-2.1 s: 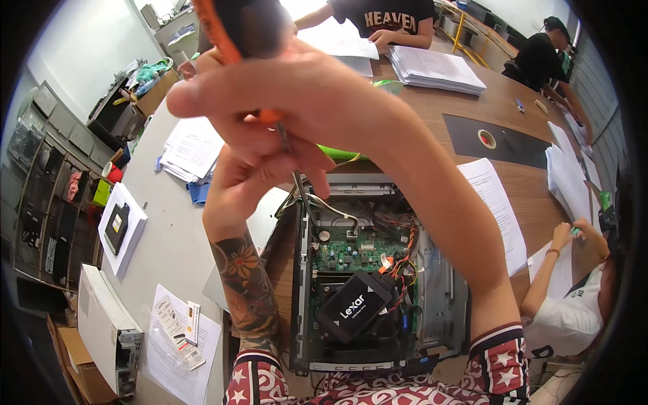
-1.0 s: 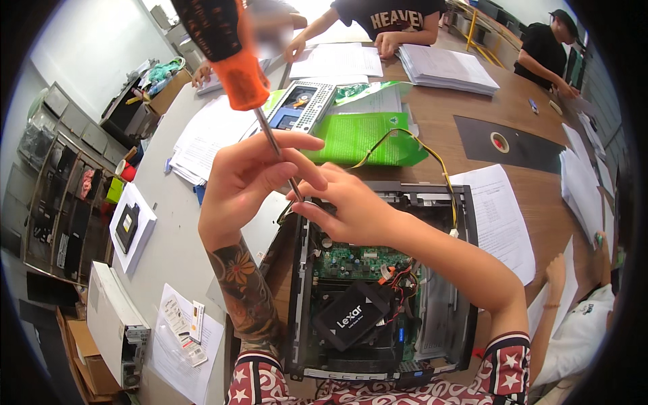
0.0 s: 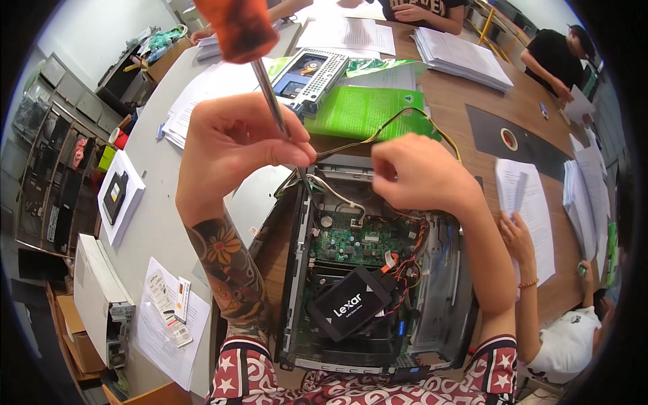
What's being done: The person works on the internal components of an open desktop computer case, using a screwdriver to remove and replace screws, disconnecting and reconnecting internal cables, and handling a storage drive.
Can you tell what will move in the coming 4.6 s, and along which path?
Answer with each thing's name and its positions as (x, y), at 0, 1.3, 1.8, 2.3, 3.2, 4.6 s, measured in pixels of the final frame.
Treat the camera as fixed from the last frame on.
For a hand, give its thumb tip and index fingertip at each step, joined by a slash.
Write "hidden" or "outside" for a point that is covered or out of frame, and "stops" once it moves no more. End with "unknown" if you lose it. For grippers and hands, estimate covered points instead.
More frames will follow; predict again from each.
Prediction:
orange and black screwdriver: (260, 73) (255, 74) (259, 57) (247, 48) (315, 81) (298, 78)
yellow and black power cable: (417, 110) (417, 110) (417, 110) (417, 110) (425, 111) (439, 139)
left hand: (301, 158)/(298, 135) (304, 159)/(302, 140) (304, 141)/(303, 131) (302, 142)/(303, 124) (337, 151)/(338, 135) (319, 139)/(317, 123)
right hand: (380, 182)/(384, 177) (355, 232)/(364, 224) (358, 228)/(365, 220) (355, 230)/(361, 219) (470, 229)/(464, 216) (425, 248)/(433, 240)

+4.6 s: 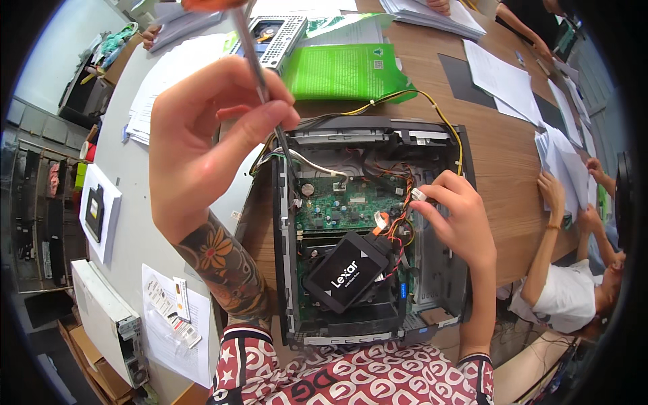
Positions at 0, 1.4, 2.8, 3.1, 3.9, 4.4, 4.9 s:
orange and black screwdriver: (248, 46) (173, 79) (194, 39) (181, 39) (191, 17) (207, 64) (201, 71)
yellow and black power cable: (413, 90) (421, 94) (423, 87) (431, 92) (415, 83) (413, 80) (419, 82)
left hand: (282, 109)/(277, 92) (225, 124)/(240, 114) (233, 81)/(246, 78) (240, 71)/(235, 64) (206, 47)/(216, 77) (193, 55)/(193, 79) (183, 64)/(180, 90)
right hand: (415, 205)/(421, 196) (420, 213)/(429, 201) (406, 200)/(409, 196) (408, 202)/(411, 201) (411, 214)/(412, 202) (424, 242)/(436, 229) (423, 235)/(438, 229)

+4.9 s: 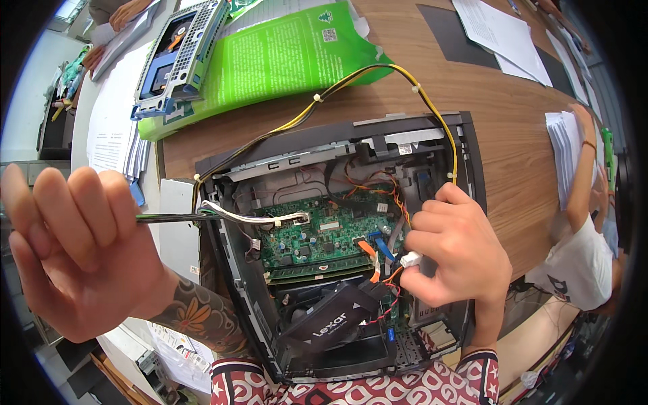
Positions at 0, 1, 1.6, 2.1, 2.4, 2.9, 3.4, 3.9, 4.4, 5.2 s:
orange and black screwdriver: (46, 220) hidden (25, 162) (21, 157) (21, 150) (22, 148) (25, 146) (27, 142) (22, 140) hidden
black Lexar SSD: (330, 323) (330, 323) (301, 292) (287, 265) (283, 265) (286, 259) (290, 260) (290, 260) (290, 255) (287, 261)
yellow and black power cable: (390, 66) (376, 59) (373, 51) stops
orange, red and black drive cable bundle: (392, 281) (392, 281) (363, 251) (349, 233) (350, 242) (355, 234) (358, 237) (360, 238) (363, 232) (358, 240)
left hand: (24, 252)/(44, 256) (29, 209)/(52, 212) (54, 185)/(75, 166) (51, 177)/(76, 170) (53, 174)/(81, 178) (60, 169)/(79, 179) (61, 165)/(86, 177) (62, 160)/(83, 177) (60, 157)/(82, 169) (43, 184)/(69, 189)
right hand: (414, 265)/(433, 256) (425, 188)/(419, 147) (378, 247)/(383, 231) (366, 231)/(366, 218) (363, 265)/(368, 227) (378, 248)/(372, 224) (377, 234)/(371, 225) (382, 235)/(372, 227) (387, 225)/(375, 221) (385, 248)/(365, 223)

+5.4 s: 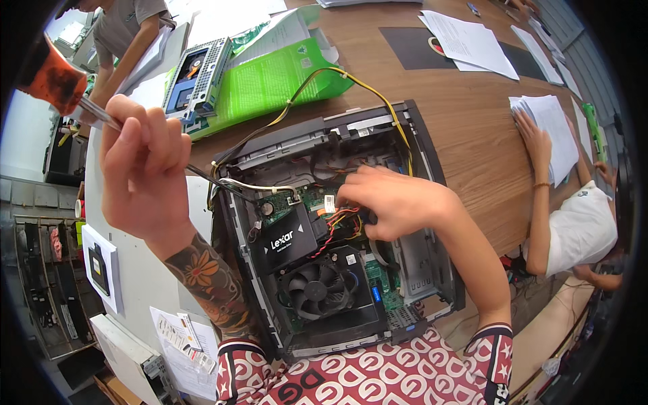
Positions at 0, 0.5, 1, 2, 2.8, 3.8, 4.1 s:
orange and black screwdriver: (93, 108) (84, 115) (96, 108) (102, 107) (111, 107) (100, 104) (103, 102)
black Lexar SSD: (283, 240) (283, 244) (289, 240) (292, 224) (286, 230) (288, 240) (283, 237)
orange, red and black drive cable bundle: (342, 217) (344, 219) (352, 218) (365, 205) (353, 222) (351, 220) (347, 219)
left hand: (126, 122)/(135, 137) (115, 131)/(124, 148) (125, 121)/(134, 136) (123, 123)/(135, 140) (133, 118)/(145, 134) (133, 123)/(139, 137) (138, 119)/(140, 136)
right hand: (370, 228)/(351, 208) (369, 220)/(367, 209) (375, 212)/(370, 209) (392, 195)/(381, 192) (368, 213)/(360, 209) (366, 216)/(357, 209) (358, 212)/(353, 206)

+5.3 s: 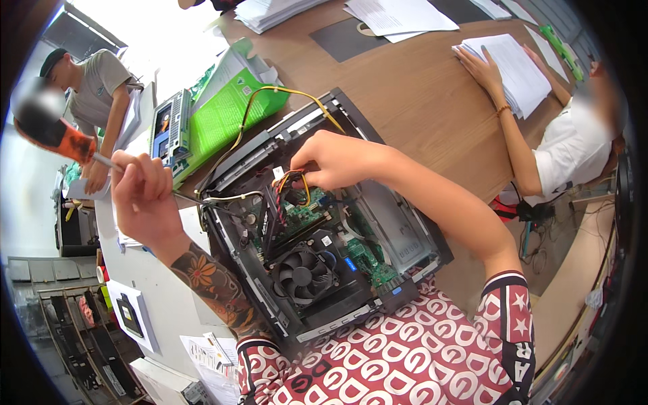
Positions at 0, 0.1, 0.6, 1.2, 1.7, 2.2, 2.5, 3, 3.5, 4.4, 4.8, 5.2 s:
orange and black screwdriver: (100, 159) (103, 159) (99, 165) (102, 160) (103, 158) (109, 155) (111, 154) (114, 152) (118, 153) (122, 143) (119, 149) (118, 149)
black Lexar SSD: (269, 220) (268, 217) (276, 213) (282, 214) (282, 215) (285, 213) (286, 208) (288, 209) (294, 211) (310, 215) (309, 222) (307, 223)
orange, red and black drive cable bundle: (293, 181) (291, 177) (296, 166) (297, 164) (301, 168) (304, 169) (307, 168) (308, 167) (324, 169) (351, 178) (351, 185) (350, 186)
left hand: (127, 168)/(132, 179) (130, 166)/(135, 176) (124, 170)/(131, 181) (128, 167)/(134, 180) (130, 166)/(136, 179) (136, 164)/(142, 173) (137, 161)/(143, 176) (139, 161)/(146, 172) (142, 162)/(148, 174) (146, 155)/(153, 164) (142, 160)/(150, 169) (142, 162)/(150, 169)
right hand: (302, 185)/(301, 180) (300, 179)/(303, 175) (297, 167)/(303, 158) (341, 156)/(334, 152) (340, 160)/(337, 155) (339, 158)/(338, 157) (338, 161)/(338, 158) (339, 159)/(337, 155) (340, 159)/(339, 157) (350, 158)/(343, 155) (349, 161)/(344, 158) (344, 161)/(338, 156)

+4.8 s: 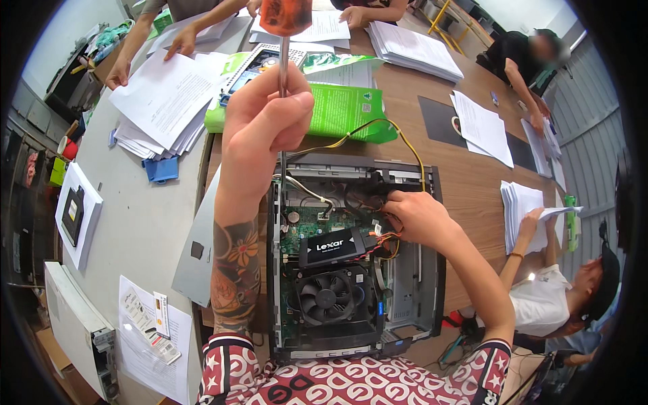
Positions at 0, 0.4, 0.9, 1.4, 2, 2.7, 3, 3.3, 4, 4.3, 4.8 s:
orange and black screwdriver: (285, 55) (282, 54) (280, 51) (269, 50) (277, 51) (280, 52) (282, 52) (284, 52) (286, 49) (321, 59) outside
black Lexar SSD: (330, 247) (330, 248) (330, 250) (328, 252) (332, 250) (334, 252) (334, 250) (335, 250) (332, 243) (334, 243) (321, 235)
orange, red and black drive cable bundle: (386, 240) (386, 240) (388, 242) (385, 245) (387, 245) (390, 245) (389, 243) (390, 244) (387, 237) (386, 240) (375, 232)
left hand: (304, 95)/(295, 109) (301, 96)/(294, 109) (297, 93)/(283, 108) (288, 94)/(278, 108) (293, 91)/(280, 107) (296, 90)/(283, 105) unknown

